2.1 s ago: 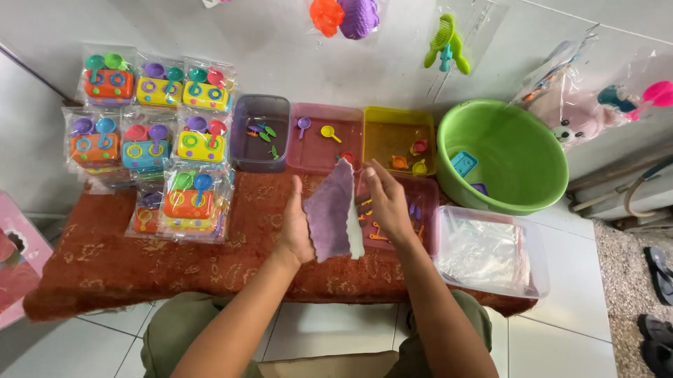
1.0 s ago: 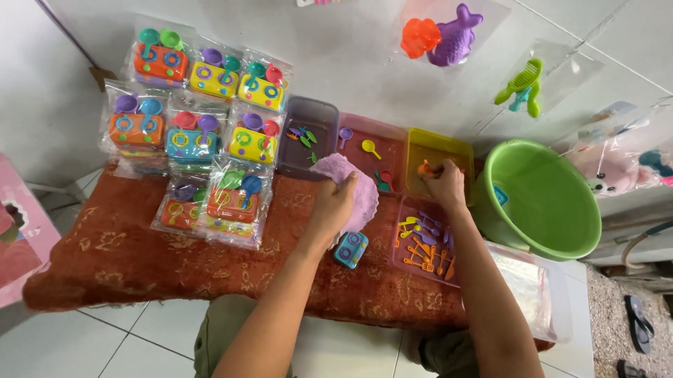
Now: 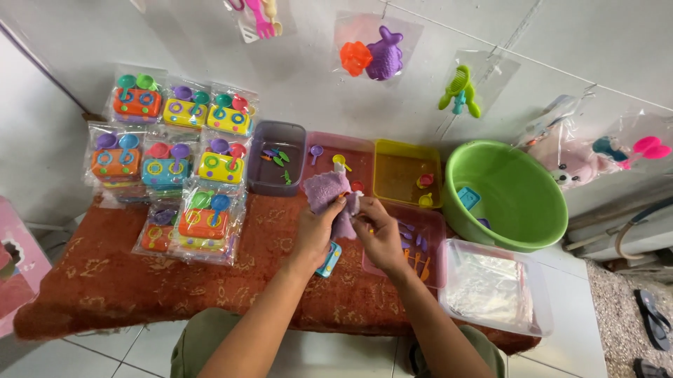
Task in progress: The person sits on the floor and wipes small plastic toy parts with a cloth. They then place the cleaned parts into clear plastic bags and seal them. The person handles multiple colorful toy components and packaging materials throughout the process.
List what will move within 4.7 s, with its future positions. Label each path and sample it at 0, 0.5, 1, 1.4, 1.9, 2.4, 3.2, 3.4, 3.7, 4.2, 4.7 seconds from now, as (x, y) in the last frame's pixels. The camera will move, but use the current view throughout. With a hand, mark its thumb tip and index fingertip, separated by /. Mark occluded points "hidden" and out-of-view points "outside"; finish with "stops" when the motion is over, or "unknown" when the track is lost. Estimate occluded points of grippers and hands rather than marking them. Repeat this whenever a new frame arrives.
purple and grey wiping cloth: (330, 196) (359, 198) (354, 200) (356, 200) (348, 207) (349, 204) (352, 207) (347, 205) (351, 211) (351, 218) (347, 217)
small orange toy pot: (345, 194) (347, 196) (349, 198) (351, 199) (356, 202) (361, 204) (376, 200) (367, 208) stops
left hand: (348, 199)/(342, 201) (359, 210)/(355, 206) (358, 206)/(351, 196) (338, 196)/(338, 191) (356, 205)/(352, 204) (356, 202)/(345, 213) (345, 201)/(348, 213) (343, 200)/(345, 214) (344, 204)/(349, 206) (348, 213)/(350, 203) (353, 212)/(348, 203)
right hand: (347, 221)/(348, 213) (362, 204)/(356, 211) (361, 210)/(358, 205) (388, 212)/(384, 195) (355, 219)/(358, 207) (359, 222)/(364, 201) (371, 209)/(386, 192) (362, 217)/(370, 197) (361, 216)/(368, 198) (360, 218)/(368, 199) (364, 229)/(357, 200)

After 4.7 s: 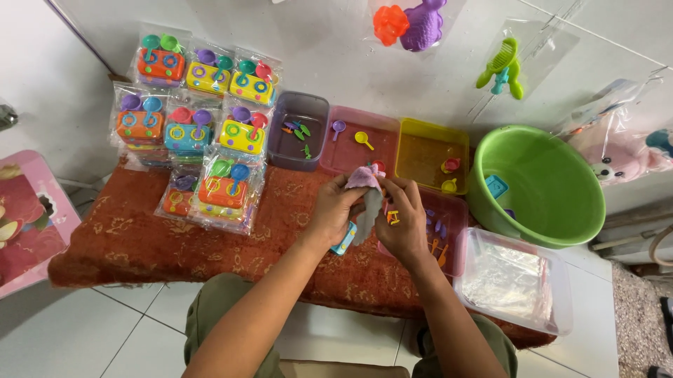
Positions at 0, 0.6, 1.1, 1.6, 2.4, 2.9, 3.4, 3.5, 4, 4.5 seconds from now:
purple and grey wiping cloth: (366, 194) (364, 195) (366, 191) (369, 194) (368, 183) (371, 208) (381, 205) (386, 205) (369, 197) (379, 199)
small orange toy pot: (383, 188) (378, 190) (382, 190) (382, 184) (379, 184) (365, 184) (373, 186) (378, 185) (375, 183) (372, 180)
left hand: (373, 189)/(367, 179) (365, 181)/(364, 179) (366, 186)/(366, 181) (373, 183)/(368, 177) (372, 180)/(369, 172) (354, 178)/(360, 175) (360, 195)/(358, 165) (372, 196)/(374, 161) (357, 218)/(375, 174) (355, 205)/(378, 165)
right hand: (382, 208)/(378, 177) (378, 207)/(380, 179) (373, 200)/(384, 178) (383, 196)/(385, 177) (403, 188)/(409, 163) (400, 188)/(390, 188) (389, 192)/(394, 184) (397, 190)/(402, 183) (377, 194)/(384, 184) (387, 188)/(396, 199)

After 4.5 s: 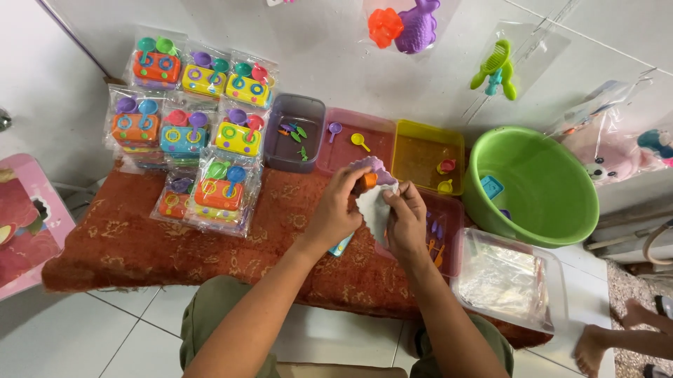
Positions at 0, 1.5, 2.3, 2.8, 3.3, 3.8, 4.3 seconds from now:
purple and grey wiping cloth: (376, 200) (375, 197) (383, 194) (385, 215) (385, 217) (392, 196) (337, 180)
small orange toy pot: (369, 181) (358, 181) (377, 188) (393, 205) (366, 177) (349, 199) (336, 215)
left hand: (353, 206)/(375, 165) (354, 178)/(344, 160) (375, 202)/(380, 197) (390, 216)/(392, 212) (362, 185)/(361, 181) (348, 207)/(340, 202) (332, 170)/(325, 168)
right hand: (385, 188)/(393, 200) (377, 200)/(399, 170) (392, 191)/(388, 178) (406, 189)/(389, 198) (399, 190)/(385, 196) (405, 185)/(391, 187) (416, 178)/(395, 181)

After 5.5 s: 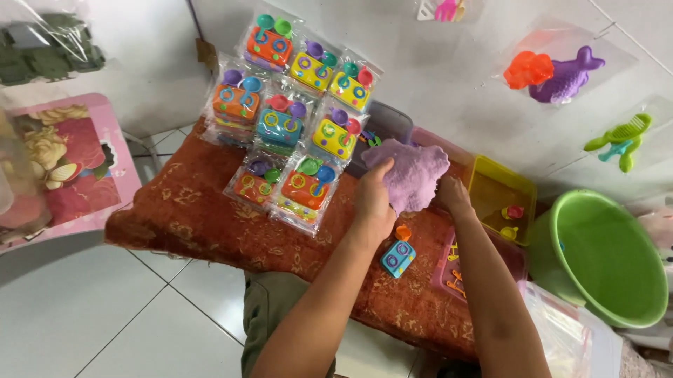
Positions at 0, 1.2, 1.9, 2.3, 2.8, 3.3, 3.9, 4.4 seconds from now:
purple and grey wiping cloth: (409, 173) (446, 231) (448, 219) (468, 225) (475, 227) (469, 229) stops
teal toy frying pan: hidden (488, 240) (486, 224) hidden hidden hidden hidden hidden
left hand: (397, 151)/(395, 155) (457, 224)/(452, 231) (455, 215)/(449, 221) (470, 228)/(468, 213) (472, 233)/(469, 237) (463, 231)/(464, 233) (457, 228)/(452, 237) (456, 228)/(453, 235)
right hand: (436, 192)/(437, 189) (474, 230)/(472, 226) (458, 229)/(459, 235) (480, 237)/(480, 236) (484, 242)/(481, 236) (474, 236)/(476, 238) (476, 236)/(473, 242) (471, 234)/(467, 250)

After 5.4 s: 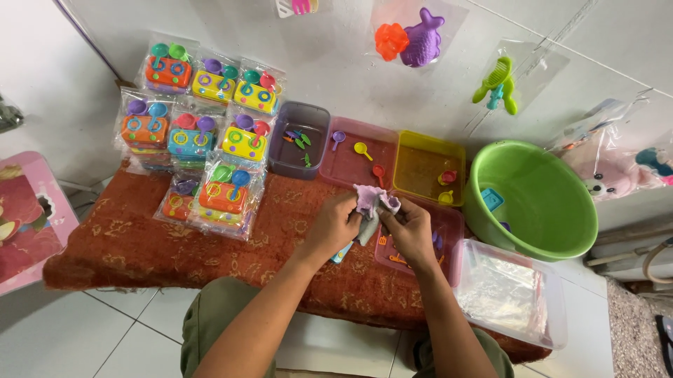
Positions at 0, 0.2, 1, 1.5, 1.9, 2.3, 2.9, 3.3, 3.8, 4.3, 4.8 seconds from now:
purple and grey wiping cloth: (372, 207) (372, 205) (370, 206) (367, 205) (373, 207) (369, 208) (374, 208) (371, 202) (362, 197) (361, 196) (287, 181)
teal toy frying pan: hidden hidden hidden hidden hidden hidden hidden hidden (368, 203) (359, 210) (351, 216)
left hand: (359, 209)/(357, 217) (356, 204)/(362, 210) (361, 206)/(356, 217) (363, 203)/(362, 202) (364, 208)/(360, 214) (362, 204)/(360, 211) (368, 206)/(366, 207) (360, 203)/(355, 212) (349, 194)/(343, 203) (362, 197)/(352, 199) (246, 156)/(264, 149)
right hand: (381, 211)/(382, 214) (382, 215)/(379, 218) (379, 210)/(377, 218) (375, 210)/(375, 217) (383, 212)/(378, 219) (380, 212)/(376, 221) (381, 205)/(379, 210) (381, 208)/(377, 213) (384, 216)/(381, 192) (376, 210)/(379, 205) (362, 222)/(358, 216)

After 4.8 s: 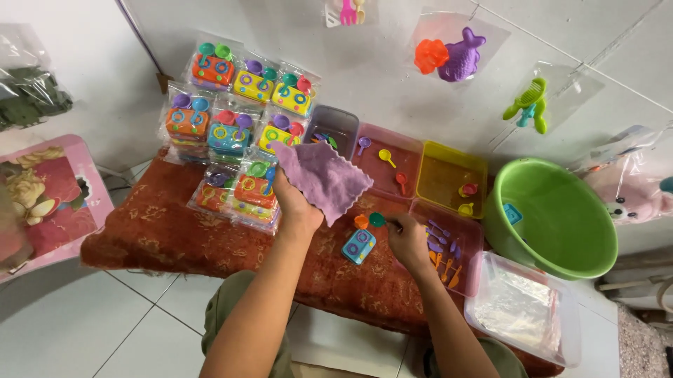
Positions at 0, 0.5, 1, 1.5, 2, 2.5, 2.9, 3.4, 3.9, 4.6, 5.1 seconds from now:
purple and grey wiping cloth: (324, 180) (276, 170) (275, 162) (311, 172) (387, 215) (390, 219) (390, 214) (392, 213) (390, 207) (390, 209) (391, 214)
teal toy frying pan: (377, 219) (369, 201) (369, 201) (369, 201) (369, 201) (369, 201) (369, 201) (369, 201) hidden hidden hidden
small green toy vegetables: (331, 142) (331, 142) (328, 136) (346, 150) (394, 206) (390, 213) (393, 209) (400, 207) (392, 209) (389, 208) (400, 203)
left hand: (289, 152)/(305, 147) (255, 145)/(266, 143) (255, 144)/(268, 152) (299, 151)/(310, 160) (388, 179)/(392, 193) (398, 175)/(385, 197) (392, 182)/(393, 197) (394, 197)/(413, 198) (379, 186)/(404, 191) (374, 172)/(386, 188) (386, 179)/(392, 194)
right hand: (388, 226)/(384, 220) (365, 179)/(364, 173) (331, 147)/(333, 144) (353, 162)/(353, 157) (400, 211)/(394, 210) (395, 220)/(389, 224) (396, 214)/(392, 215) (401, 208)/(401, 207) (394, 216)/(391, 215) (395, 213)/(390, 216) (408, 209)/(401, 213)

